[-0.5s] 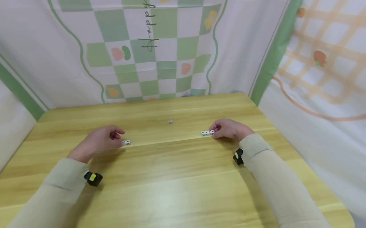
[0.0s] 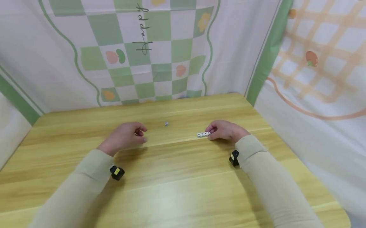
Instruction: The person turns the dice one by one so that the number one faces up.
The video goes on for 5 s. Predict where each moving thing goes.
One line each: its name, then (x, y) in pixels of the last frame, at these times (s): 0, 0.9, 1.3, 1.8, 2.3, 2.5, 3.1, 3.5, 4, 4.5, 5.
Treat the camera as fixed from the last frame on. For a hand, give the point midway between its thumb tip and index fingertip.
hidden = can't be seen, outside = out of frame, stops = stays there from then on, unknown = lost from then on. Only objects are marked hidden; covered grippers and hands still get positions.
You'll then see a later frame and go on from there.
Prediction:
small white die: (166, 124) (166, 123) (167, 123) (166, 127) (163, 131) (163, 132) (160, 137) (158, 140) (157, 142) stops
left hand: (154, 136) (174, 124) (177, 125) (174, 129) (172, 132) (172, 134) (170, 138) (169, 141) (167, 143) (165, 142) (164, 142)

